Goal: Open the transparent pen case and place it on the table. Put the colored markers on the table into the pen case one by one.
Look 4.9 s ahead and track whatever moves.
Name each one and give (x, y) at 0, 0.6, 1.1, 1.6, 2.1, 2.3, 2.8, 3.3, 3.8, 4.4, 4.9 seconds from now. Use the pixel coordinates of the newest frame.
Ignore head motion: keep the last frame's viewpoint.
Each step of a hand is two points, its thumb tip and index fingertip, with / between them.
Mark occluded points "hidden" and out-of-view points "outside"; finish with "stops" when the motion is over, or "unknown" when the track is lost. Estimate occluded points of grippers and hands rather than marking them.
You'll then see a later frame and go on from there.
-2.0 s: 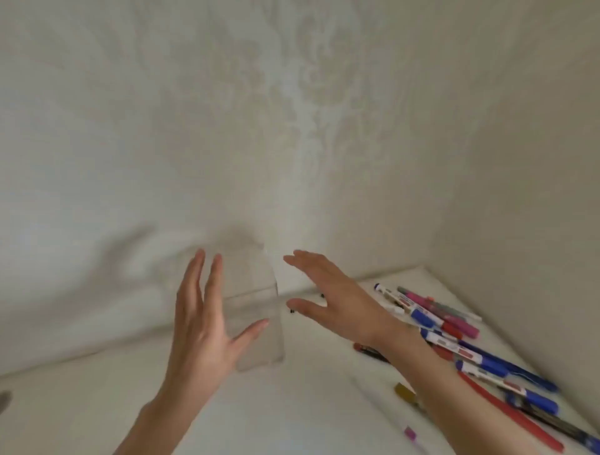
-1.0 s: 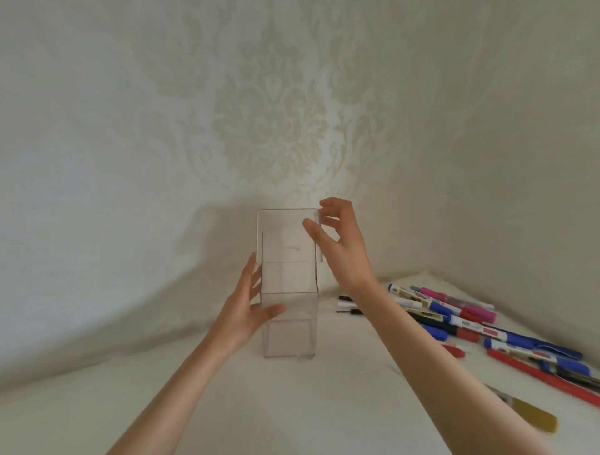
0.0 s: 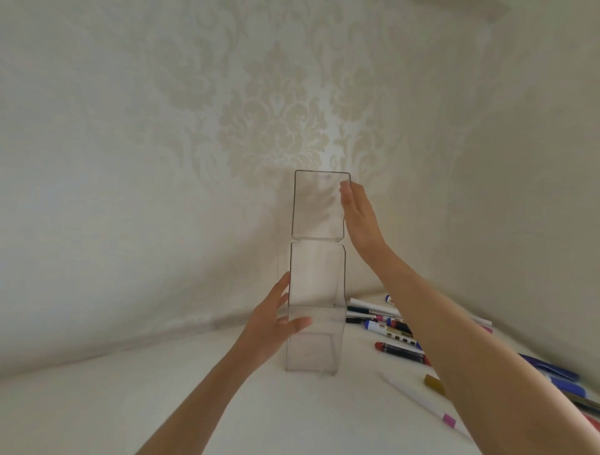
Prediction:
transparent pen case with hinged lid: (317, 286) (314, 284) (330, 290) stops
white pen with purple band: (427, 406) (418, 399) (397, 328) (318, 329) (327, 336) stops
short black marker with red cap: (406, 354) (406, 354) (406, 354) (406, 354) (406, 354) (416, 356) (377, 320) (329, 276) (325, 304) (322, 333) (322, 333)
gold marker: (439, 387) (439, 387) (439, 387) (439, 387) (439, 387) (494, 398) (508, 358) (410, 281) (348, 311) (345, 333) (345, 333)
red pen: (543, 397) (543, 397) (543, 397) (543, 397) (543, 397) (543, 397) (543, 397) (543, 397) (543, 397) (543, 397) (526, 389)
left hand: (314, 319)/(294, 270) (322, 356)/(278, 314) (330, 362)/(291, 324) (323, 350)/(304, 313) (424, 380)/(434, 368) (430, 359)/(435, 344) (433, 332)/(429, 318) (335, 270)/(328, 237) (325, 323)/(319, 314) (414, 381)/(420, 369) (420, 339)/(419, 331)
right hand: (345, 185)/(336, 188) (408, 387)/(411, 378) (416, 337)/(405, 322) (317, 306)/(309, 290) (501, 380)/(489, 375) (506, 402)/(492, 371) (513, 373)/(512, 352) (426, 286)/(437, 284) (343, 290)/(350, 266) (475, 367)/(466, 354) (524, 388)/(521, 381)

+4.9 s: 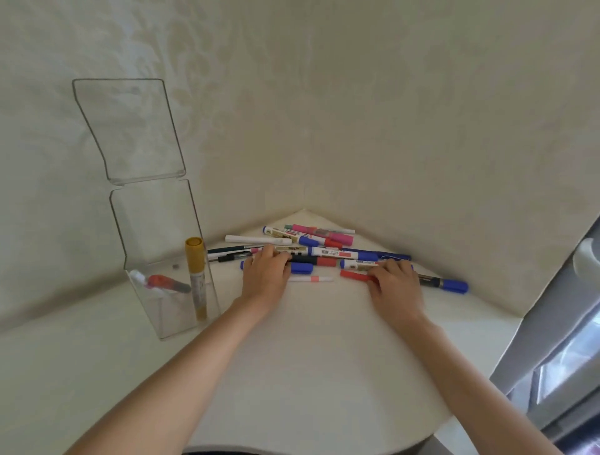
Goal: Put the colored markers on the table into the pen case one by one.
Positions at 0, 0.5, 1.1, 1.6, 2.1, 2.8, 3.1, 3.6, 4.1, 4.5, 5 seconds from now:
white marker with blue cap: (277, 267) (282, 227) (156, 238) (176, 277) stops
red pen: (370, 279) (346, 254) (196, 214) (157, 231) (159, 230) (179, 253) stops
white marker with blue cap: (342, 253) (342, 253) (342, 253) (342, 253) (342, 253) (342, 253) (342, 253) (346, 252) (246, 178) (114, 192) (130, 241)
white marker with blue cap: (370, 265) (370, 265) (370, 265) (370, 265) (370, 265) (370, 265) (370, 265) (363, 269) (330, 251) (229, 197) (188, 169)
left hand: (289, 261)/(290, 254) (284, 231)/(283, 207) (154, 237)/(134, 199) (165, 282)/(142, 249) (162, 278)/(123, 239) (293, 269)/(301, 254) (335, 249)/(348, 234) (328, 249)/(336, 242) (260, 195)/(242, 158) (136, 219)/(106, 176) (143, 242)/(113, 209)
right hand: (373, 278)/(372, 273) (355, 258)/(353, 250) (240, 218)/(249, 200) (165, 208)/(191, 191) (164, 209)/(166, 186) (370, 268)/(362, 255) (395, 277)/(395, 256) (366, 272)/(369, 269) (341, 254)/(343, 250) (224, 192)/(234, 189) (183, 169)/(199, 133)

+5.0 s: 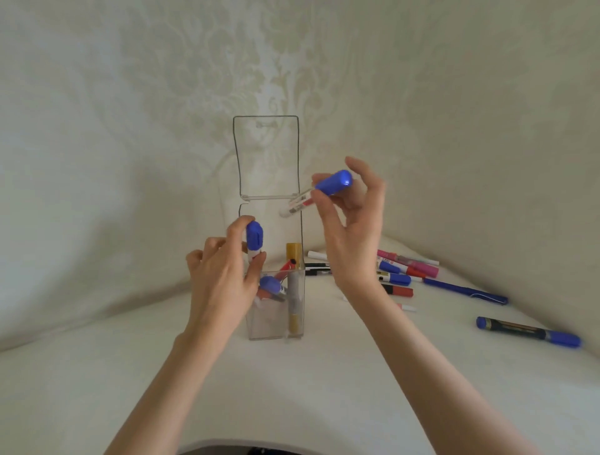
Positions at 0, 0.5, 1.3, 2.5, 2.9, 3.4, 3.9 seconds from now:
white marker with blue cap: (255, 249) (253, 276) (253, 276) hidden hidden hidden hidden
white marker with blue cap: (317, 193) (279, 249) (260, 270) hidden hidden hidden hidden
thick black marker with red cap: (389, 289) (389, 289) (389, 289) (286, 206) (204, 262) (225, 230) (171, 203)
white marker with blue cap: (386, 278) (386, 278) (386, 278) (294, 218) (206, 275) (237, 220) (183, 191)
black and gold marker with blue ends: (529, 332) (529, 332) (529, 332) (362, 241) (284, 210) (291, 206) (232, 199)
left hand: (262, 251)/(249, 221) (278, 278)/(250, 260) (378, 281)/(387, 270) (314, 199)/(312, 202) (236, 252)/(229, 235) (257, 225)/(249, 230) (208, 174)/(208, 184)
right hand: (316, 194)/(339, 166) (274, 232)/(284, 230) (487, 320)/(471, 294) (350, 215)/(344, 198) (295, 198)/(305, 183) (319, 196)/(333, 188) (291, 208)/(295, 206)

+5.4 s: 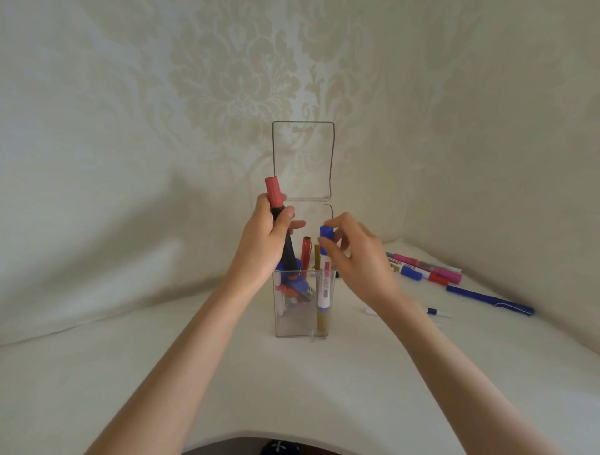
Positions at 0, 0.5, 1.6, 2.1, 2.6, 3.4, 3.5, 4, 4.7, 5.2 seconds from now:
thick black marker with red cap: (282, 225) (291, 227) (304, 265) (304, 265) (304, 265) hidden hidden hidden hidden hidden
white marker with blue cap: (325, 266) (325, 287) stops
dark blue fountain pen: (490, 300) (490, 300) (490, 300) (490, 300) (489, 293) (453, 212) (428, 206) (336, 223) (317, 266) hidden
white marker with blue cap: (401, 269) (401, 269) (401, 269) (401, 269) (404, 262) (379, 205) (340, 203) (256, 232) (275, 229) (304, 221)
white marker with red cap: (425, 274) (425, 274) (425, 274) (425, 274) (425, 273) (381, 174) (342, 166) (255, 192) (273, 196) (320, 197)
left hand: (289, 202)/(290, 198) (300, 206)/(282, 185) (388, 311)/(388, 298) (402, 272)/(417, 265) (410, 267)/(419, 259) (389, 171)/(382, 161) (349, 166)/(340, 156) (264, 193)/(252, 187) (284, 195)/(271, 188) (330, 196)/(329, 184)
right hand: (323, 235)/(325, 223) (335, 233)/(321, 244) (437, 291)/(425, 285) (493, 308)/(484, 297) (489, 303)/(479, 298) (446, 233)/(442, 213) (422, 226)/(422, 200) (345, 208)/(352, 187) (316, 243)/(316, 251) (320, 166)/(312, 155)

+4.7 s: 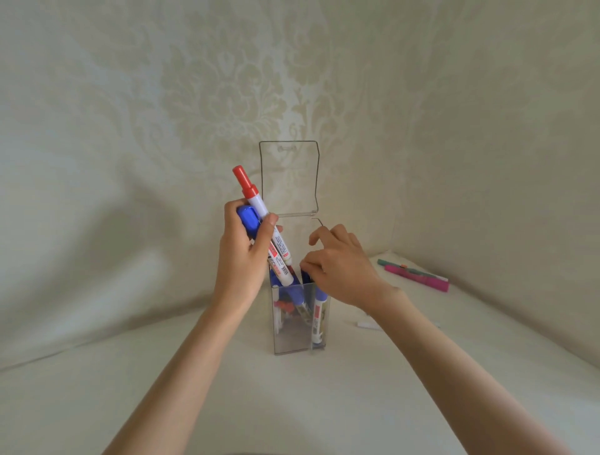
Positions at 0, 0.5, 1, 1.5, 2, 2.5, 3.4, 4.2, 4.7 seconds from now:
white marker with blue cap: (265, 246) (293, 238) (279, 226) (294, 244) (299, 268) (286, 267) (286, 267) (286, 267) hidden
white marker with red cap: (262, 214) (308, 214) (312, 240) (314, 257) stops
pink marker: (417, 277) (417, 277) (417, 277) (417, 277) (417, 277) (417, 277) (413, 284) (393, 273) (295, 212)
teal pen: (408, 269) (408, 269) (408, 269) (408, 269) (408, 269) (408, 269) (408, 269) (437, 284) (380, 217)
white pen with orange band: hidden hidden hidden hidden hidden hidden (420, 274) (396, 250) (373, 227)
left hand: (274, 213)/(260, 206) (318, 213)/(316, 202) (290, 197)/(286, 190) (307, 223)/(284, 213) (305, 253)/(292, 267) (384, 268)/(384, 271) (402, 278)/(405, 270) (392, 277)/(388, 272) (300, 213)/(284, 191)
right hand: (306, 258)/(307, 266) (307, 185)/(300, 174) (307, 226)/(308, 205) (320, 240)/(319, 252) (358, 251)/(349, 257) (442, 270)/(433, 269) (437, 281)/(427, 273) (443, 297)/(443, 297) (385, 228)/(391, 229)

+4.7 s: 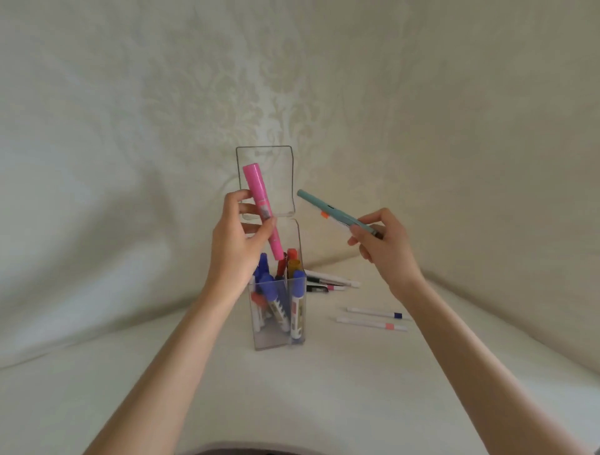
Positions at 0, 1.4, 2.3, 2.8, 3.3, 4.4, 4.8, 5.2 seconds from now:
pink marker: (263, 211) hidden (277, 258) stops
teal pen: (337, 213) (315, 232) (264, 250) (271, 270) stops
white pen with orange band: (345, 225) (329, 239) (329, 236) (335, 235) (330, 238) (296, 266) (285, 275) (285, 275)
left hand: (274, 213)/(257, 192) (309, 231)/(320, 215) (270, 251)/(265, 212) (249, 254)/(266, 227) (246, 251)/(269, 243) (259, 275)/(269, 272) (343, 317)/(348, 316) (368, 322)/(370, 314)
right hand: (355, 226)/(361, 226) (333, 229)/(333, 227) (337, 212)/(350, 213) (349, 209)/(365, 213) (343, 211)/(359, 211) (270, 248)/(283, 266) (385, 274)/(381, 282) (406, 318)/(400, 316)

